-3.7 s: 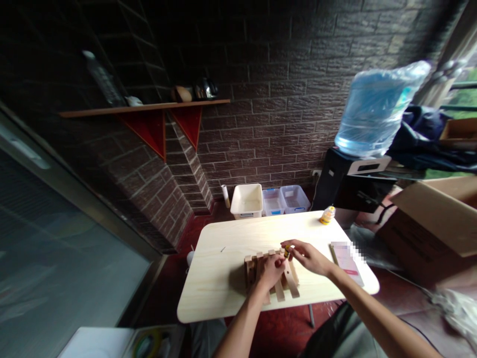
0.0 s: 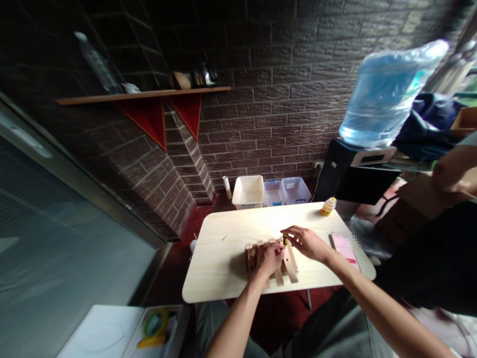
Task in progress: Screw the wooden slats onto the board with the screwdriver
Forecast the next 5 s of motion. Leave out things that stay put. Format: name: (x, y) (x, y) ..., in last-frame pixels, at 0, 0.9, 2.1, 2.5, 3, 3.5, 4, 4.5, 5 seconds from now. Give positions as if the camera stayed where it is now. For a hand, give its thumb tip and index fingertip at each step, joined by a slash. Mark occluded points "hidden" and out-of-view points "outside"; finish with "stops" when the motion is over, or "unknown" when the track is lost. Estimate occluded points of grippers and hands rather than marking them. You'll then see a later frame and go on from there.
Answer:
right hand: (290, 239)/(281, 235) (289, 238)/(282, 234) (288, 240)/(282, 235) (286, 241)/(284, 239) (286, 240)/(289, 240) stops

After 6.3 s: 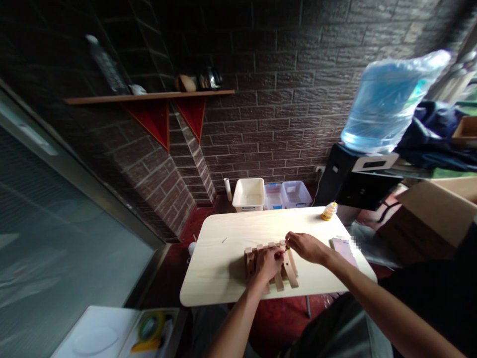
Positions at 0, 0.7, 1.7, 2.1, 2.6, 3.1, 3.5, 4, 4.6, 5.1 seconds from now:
right hand: (289, 243)/(288, 243) (287, 242)/(288, 241) (290, 242)/(282, 235) (291, 241)/(287, 238) (292, 247)/(281, 238) (288, 242)/(287, 242) (289, 244)/(288, 242) stops

